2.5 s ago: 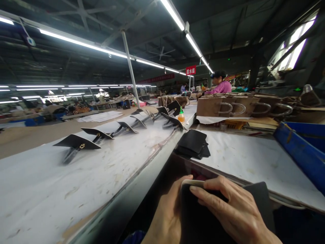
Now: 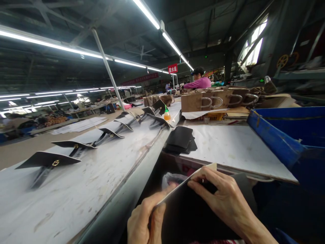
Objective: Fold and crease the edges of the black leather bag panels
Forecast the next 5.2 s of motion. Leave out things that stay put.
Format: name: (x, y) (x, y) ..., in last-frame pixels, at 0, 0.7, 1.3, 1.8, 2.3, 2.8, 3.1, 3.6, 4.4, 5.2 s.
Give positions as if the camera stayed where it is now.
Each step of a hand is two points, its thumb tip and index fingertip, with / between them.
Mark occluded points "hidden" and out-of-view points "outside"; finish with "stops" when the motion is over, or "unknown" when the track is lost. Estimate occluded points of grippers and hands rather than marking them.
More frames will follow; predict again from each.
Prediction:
black leather panel with beige backing and handle: (196, 211) (203, 214) (199, 214) (182, 195) (174, 197) (183, 201) (183, 201) (178, 194) (192, 202) (200, 205)
left hand: (162, 203)/(168, 190) (168, 198)/(175, 191) (162, 191)/(163, 177) (156, 188)/(161, 186) (157, 196)/(163, 191) (162, 203)/(171, 196) (158, 199)/(165, 196) (157, 187)/(163, 185) (164, 200)/(175, 189) (179, 196)/(183, 179)
right hand: (191, 179)/(194, 183) (191, 180)/(185, 182) (187, 179)/(182, 186) (198, 180)/(196, 174) (182, 176)/(181, 179) (183, 176)/(179, 176) (181, 177)/(179, 181) (190, 181)/(187, 176) (205, 170)/(208, 173) (200, 176)/(203, 182)

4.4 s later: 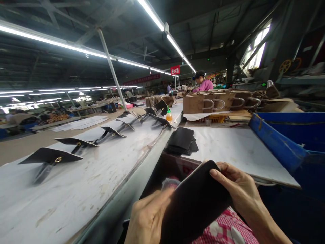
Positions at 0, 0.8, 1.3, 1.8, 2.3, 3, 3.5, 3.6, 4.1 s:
black leather panel with beige backing and handle: (196, 202) (204, 206) (205, 206) (203, 211) (208, 216) (211, 218) (198, 218) (197, 216) (200, 213)
left hand: (167, 199)/(179, 189) (182, 196)/(187, 179) (185, 195)/(187, 179) (185, 197)/(196, 202) (188, 198)/(193, 211) (193, 194)/(198, 193) (182, 179)/(185, 198) (181, 181)/(183, 202) (169, 196)/(183, 192)
right hand: (209, 170)/(212, 174) (204, 177)/(206, 182) (201, 175)/(204, 182) (204, 184)/(205, 175) (202, 190)/(201, 187) (207, 178)/(213, 198) (187, 191)/(187, 193) (190, 193)/(189, 195) (195, 169)/(195, 185)

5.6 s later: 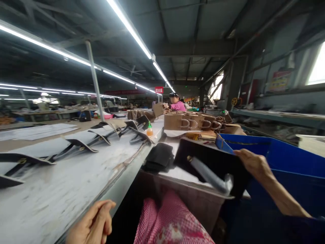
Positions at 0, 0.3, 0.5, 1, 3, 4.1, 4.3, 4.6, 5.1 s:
black leather panel with beige backing and handle: (212, 167) (255, 147) hidden hidden hidden hidden hidden hidden hidden
beige-backed bag panel with handle: (8, 182) (8, 182) (8, 182) (8, 182) (0, 124) (161, 204) (163, 203) (168, 203) (168, 206)
plain black leather panel: hidden hidden hidden (161, 154) (183, 209) (187, 234) (177, 234) (175, 235) (171, 239)
right hand: (232, 150)/(234, 160) (221, 142)/(218, 146) (182, 152)/(183, 153) (163, 166)/(164, 166) (190, 196)/(190, 197) (176, 206)/(169, 203) (171, 216)/(163, 211) (170, 215)/(159, 211) (172, 214)/(160, 211)

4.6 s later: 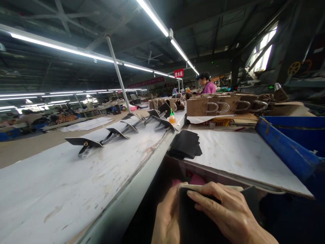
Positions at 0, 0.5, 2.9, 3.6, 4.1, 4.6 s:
beige-backed bag panel with handle: (198, 187) (198, 190) (187, 193) (184, 195) (220, 183) (191, 172)
plain black leather panel: (208, 218) (204, 221) (198, 221) (197, 218) (206, 214) (190, 199)
right hand: (202, 199)/(190, 193) (205, 199)/(192, 194) (206, 186)/(205, 182) (208, 182)/(202, 186) (193, 187)/(190, 194) (216, 180)/(215, 181)

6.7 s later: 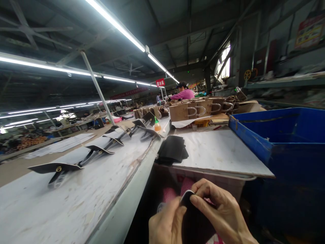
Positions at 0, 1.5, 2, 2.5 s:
beige-backed bag panel with handle: (187, 194) (183, 211) (195, 210) (258, 102)
plain black leather panel: (196, 220) (183, 216) (195, 211) (258, 106)
right hand: (190, 193)/(200, 206) (163, 206)/(166, 200) (204, 202)/(203, 202) (229, 120)/(225, 124)

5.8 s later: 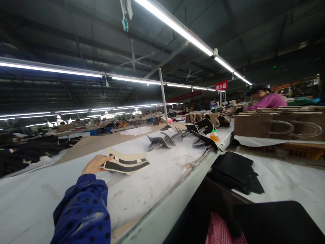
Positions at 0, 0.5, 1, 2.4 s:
beige-backed bag panel with handle: hidden hidden (161, 139) (303, 243)

